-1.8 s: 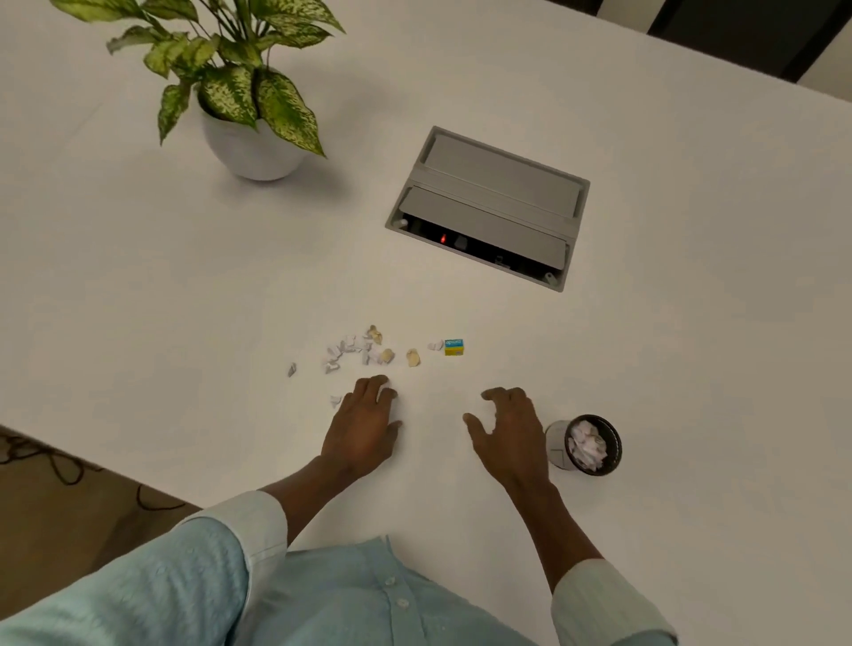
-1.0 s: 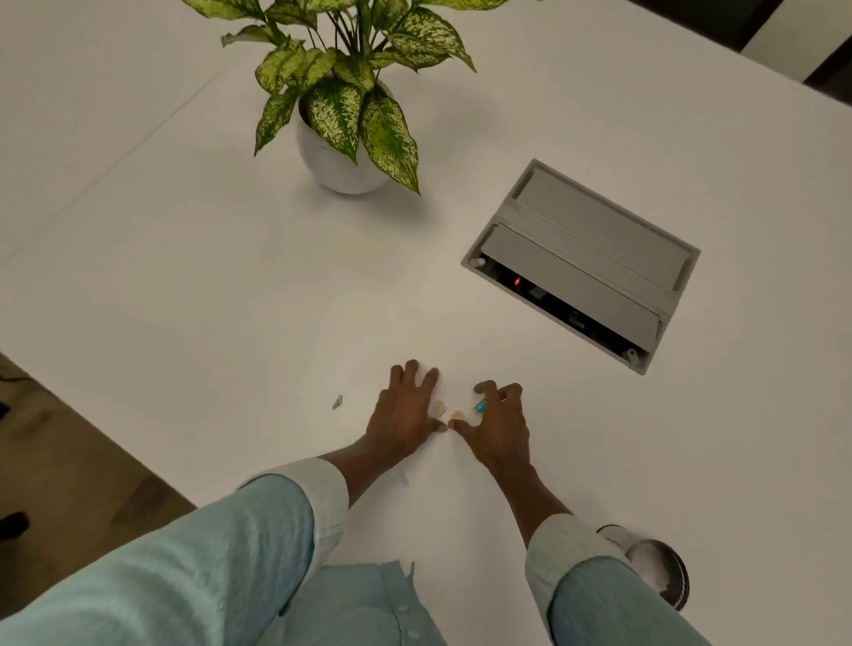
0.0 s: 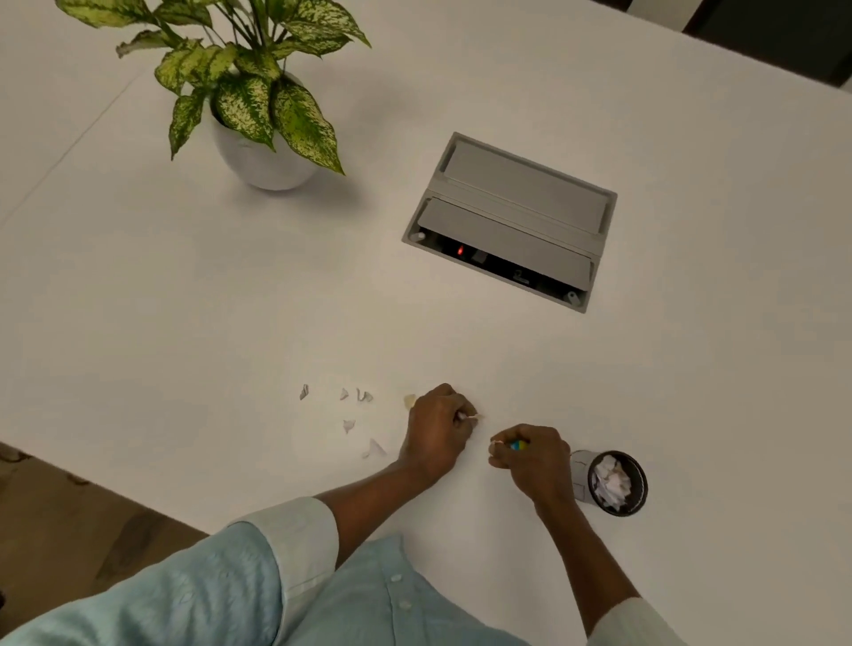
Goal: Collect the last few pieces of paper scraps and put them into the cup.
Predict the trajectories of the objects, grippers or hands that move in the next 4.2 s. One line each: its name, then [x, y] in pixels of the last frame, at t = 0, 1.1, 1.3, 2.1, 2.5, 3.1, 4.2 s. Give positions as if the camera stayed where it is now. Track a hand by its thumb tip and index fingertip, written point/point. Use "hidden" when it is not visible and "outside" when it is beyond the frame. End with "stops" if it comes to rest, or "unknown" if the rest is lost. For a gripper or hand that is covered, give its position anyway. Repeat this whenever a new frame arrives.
blue, yellow and beige paper scraps: [514, 445] [625, 488] [617, 489] stops
bunch of crumpled white paper scraps: [465, 416] [606, 470] [612, 476] stops
small white paper scraps: [362, 398] [362, 398] [362, 398] [362, 398] [362, 398] [362, 398] [382, 430]
crumpled beige and white paper scraps: [410, 401] [410, 401] [410, 401] [410, 401] [410, 401] hidden [416, 430]
left hand: [467, 420]/[470, 417] [587, 476]/[617, 463] [541, 463]/[552, 450] [471, 506]/[482, 459] [406, 483]/[396, 442] [372, 453]/[333, 385] [368, 442]/[378, 446]
right hand: [493, 449]/[495, 446] [655, 508]/[646, 487] [628, 523]/[635, 490] [595, 496]/[607, 479] [498, 475]/[503, 454] [436, 435]/[413, 394] [427, 431]/[417, 430]

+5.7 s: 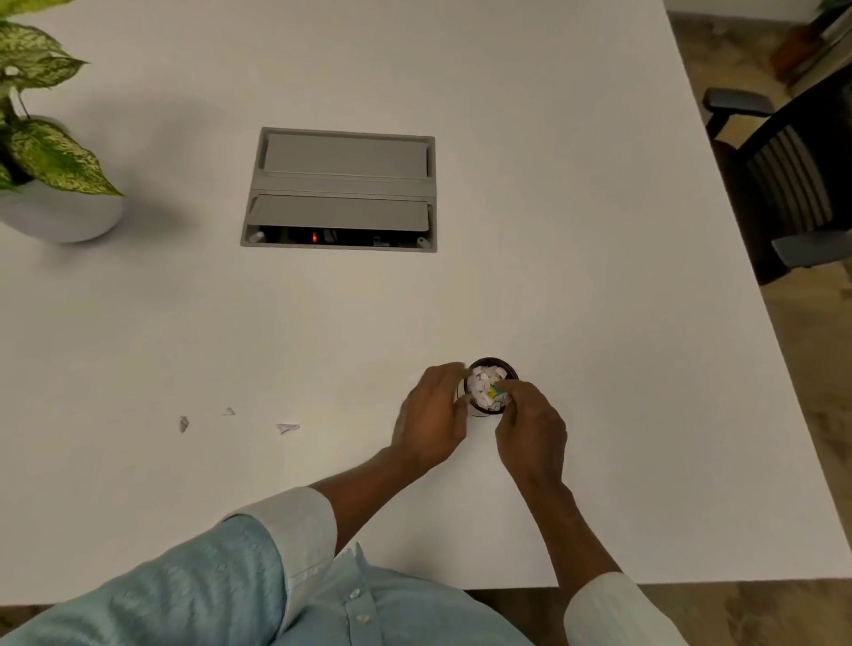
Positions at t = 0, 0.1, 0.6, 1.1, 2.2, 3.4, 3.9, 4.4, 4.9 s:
small gray paper scrap: [184, 424] [184, 424] [184, 424] [184, 424] hidden [433, 386] [486, 378] hidden hidden
triangular white paper scrap: [288, 428] [288, 428] [288, 428] [288, 428] hidden [454, 407] [507, 387] hidden hidden
left hand: [460, 397]/[465, 372] [438, 415]/[436, 384] [386, 477]/[380, 410] [333, 499]/[333, 466] [234, 408]/[206, 402] [422, 390]/[424, 385] [463, 380]/[485, 377] [388, 462]/[368, 394] [370, 482]/[360, 397]
right hand: [515, 408]/[504, 387] [502, 417]/[495, 386] [471, 410]/[478, 388] [394, 425]/[392, 408] [270, 436]/[268, 422] [448, 407]/[446, 404] [515, 393]/[510, 385] [466, 419]/[480, 381] [455, 410]/[477, 381]

